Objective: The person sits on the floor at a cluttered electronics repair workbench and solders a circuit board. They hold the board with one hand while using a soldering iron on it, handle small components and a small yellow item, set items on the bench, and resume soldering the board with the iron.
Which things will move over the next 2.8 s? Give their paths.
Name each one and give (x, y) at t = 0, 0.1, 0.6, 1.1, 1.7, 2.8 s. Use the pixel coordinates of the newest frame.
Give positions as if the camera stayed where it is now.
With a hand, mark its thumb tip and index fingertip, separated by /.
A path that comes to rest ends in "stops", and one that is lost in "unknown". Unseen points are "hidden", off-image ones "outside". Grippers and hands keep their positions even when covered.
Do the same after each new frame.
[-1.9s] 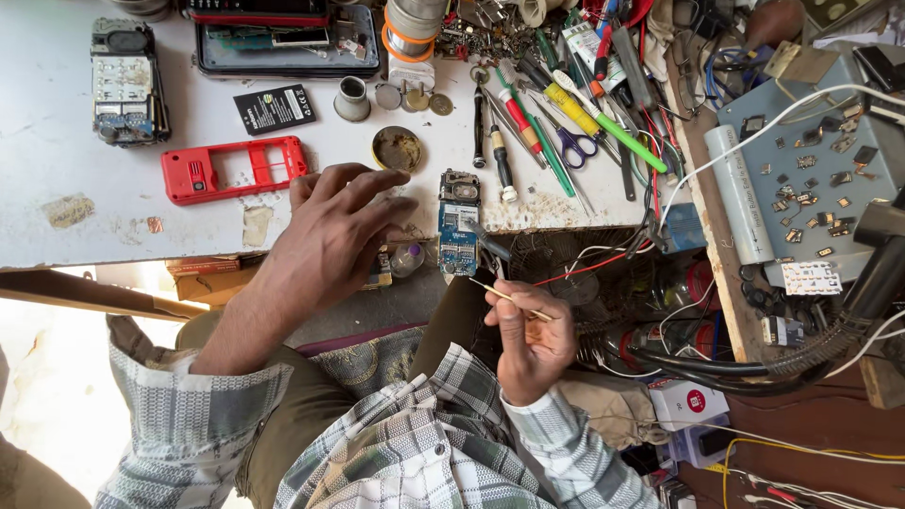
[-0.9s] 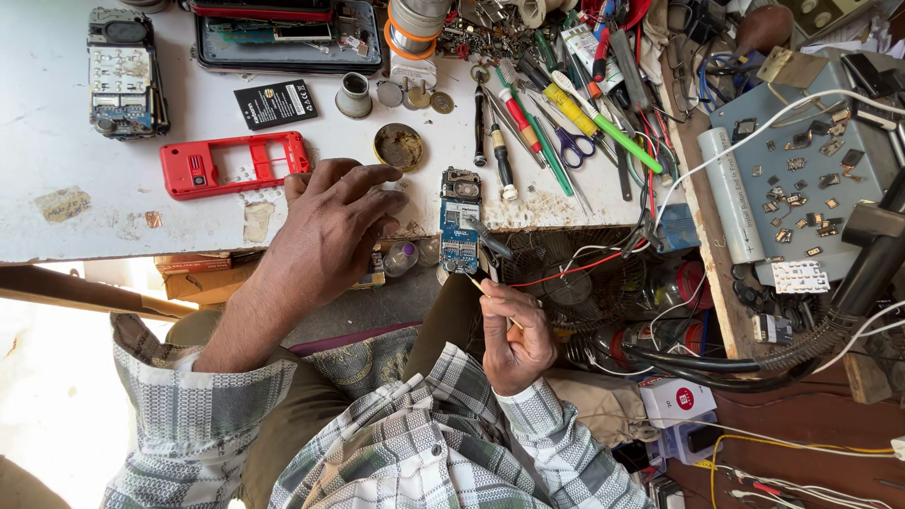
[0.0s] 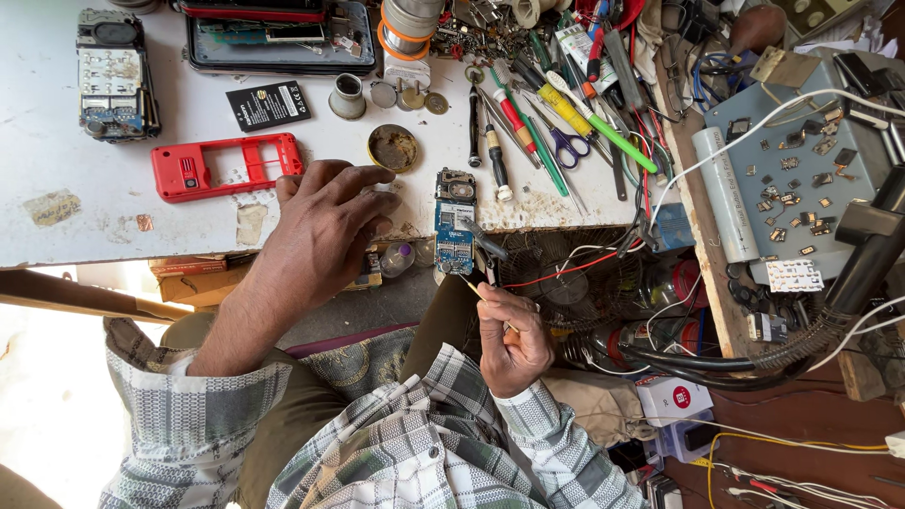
thin wooden stick: (485, 300) (482, 300) (480, 304) (486, 315) (602, 181) (597, 173)
left hand: (368, 234)/(392, 202) (369, 233)/(391, 201) (366, 235)/(390, 202) (365, 234)/(391, 205) (362, 227)/(384, 205) (411, 197)/(456, 191)
right hand: (481, 307)/(491, 305) (480, 307)/(490, 304) (475, 308)/(486, 302) (489, 312)/(500, 308) (596, 185)/(601, 179) (513, 255)/(484, 258)

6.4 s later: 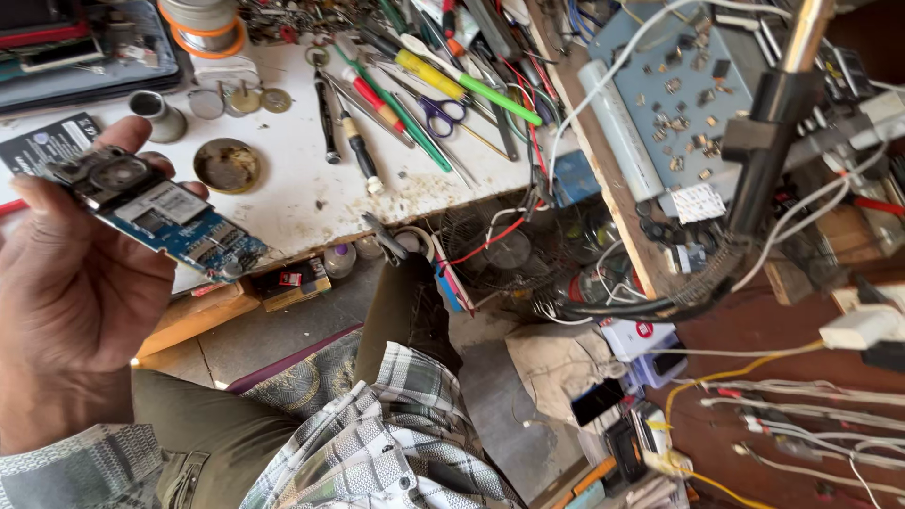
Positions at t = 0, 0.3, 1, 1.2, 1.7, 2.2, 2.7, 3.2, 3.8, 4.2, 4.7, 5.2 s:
blue phone circuit board: (163, 212) (176, 202) (219, 182) (220, 185) (227, 188) (244, 200) stops
yellow soldering iron: hidden hidden (501, 263) (472, 294) (415, 319) (407, 338) (401, 344) (399, 346) stops
left hand: (26, 176)/(131, 159) (39, 176)/(144, 151) (131, 144)/(207, 103) (133, 150)/(215, 105) (151, 157)/(223, 109) (174, 168)/(248, 127) (175, 175)/(247, 128) stops

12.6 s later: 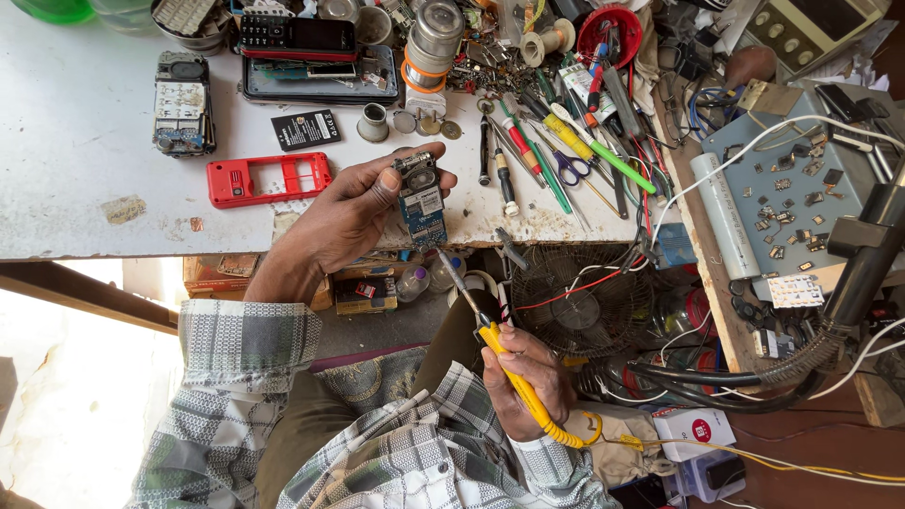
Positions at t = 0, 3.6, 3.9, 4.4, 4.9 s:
blue phone circuit board: (421, 201) (443, 222) (442, 222) (458, 238) (469, 245)
left hand: (392, 172)/(435, 151) (412, 243)/(429, 209) (411, 256)/(434, 216) (430, 277)/(451, 233) (438, 276)/(462, 240)
right hand: (483, 357)/(509, 356) (796, 392)/(830, 376) (563, 318)/(540, 295) (530, 272)/(502, 277) (522, 266)/(497, 275)

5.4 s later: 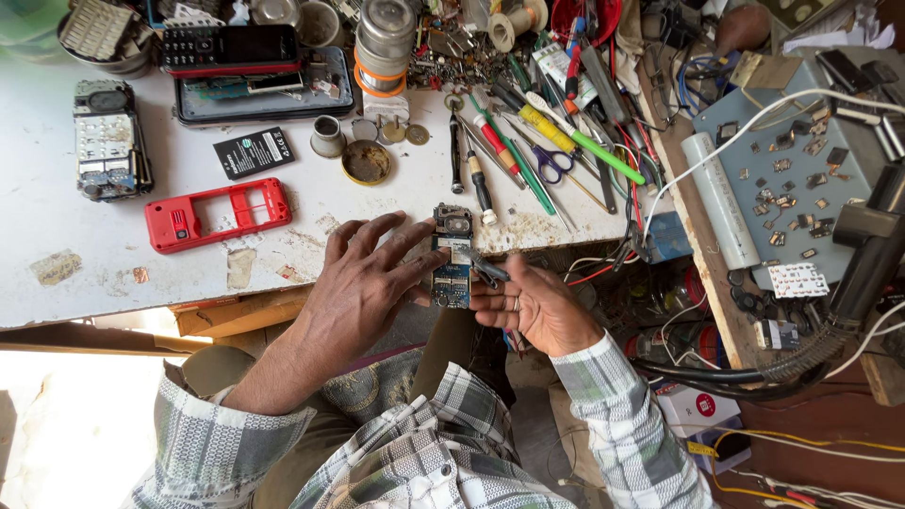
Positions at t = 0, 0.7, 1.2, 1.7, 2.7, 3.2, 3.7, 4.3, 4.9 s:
metal spring clamp with colored handles: (499, 287) (477, 296) stops
yellow component tape strip: hidden outside outside outside (519, 47) (440, 381) (458, 426) (393, 374) (362, 363)
left hand: (425, 295)/(445, 249) (381, 397)/(386, 377) (311, 347)/(306, 312) (315, 225)/(315, 169) (343, 243)/(335, 216) (385, 331)/(378, 287) (412, 425)/(440, 369) (396, 384)/(404, 348) (362, 354)/(372, 328)
right hand: (525, 260)/(481, 274) (508, 376)/(489, 362) (442, 437)/(425, 413) (543, 15)/outside (591, 132)/(573, 114) (496, 406)/(473, 390) (460, 404)/(461, 405) (552, 222)/(561, 185) (572, 202)/(570, 169)

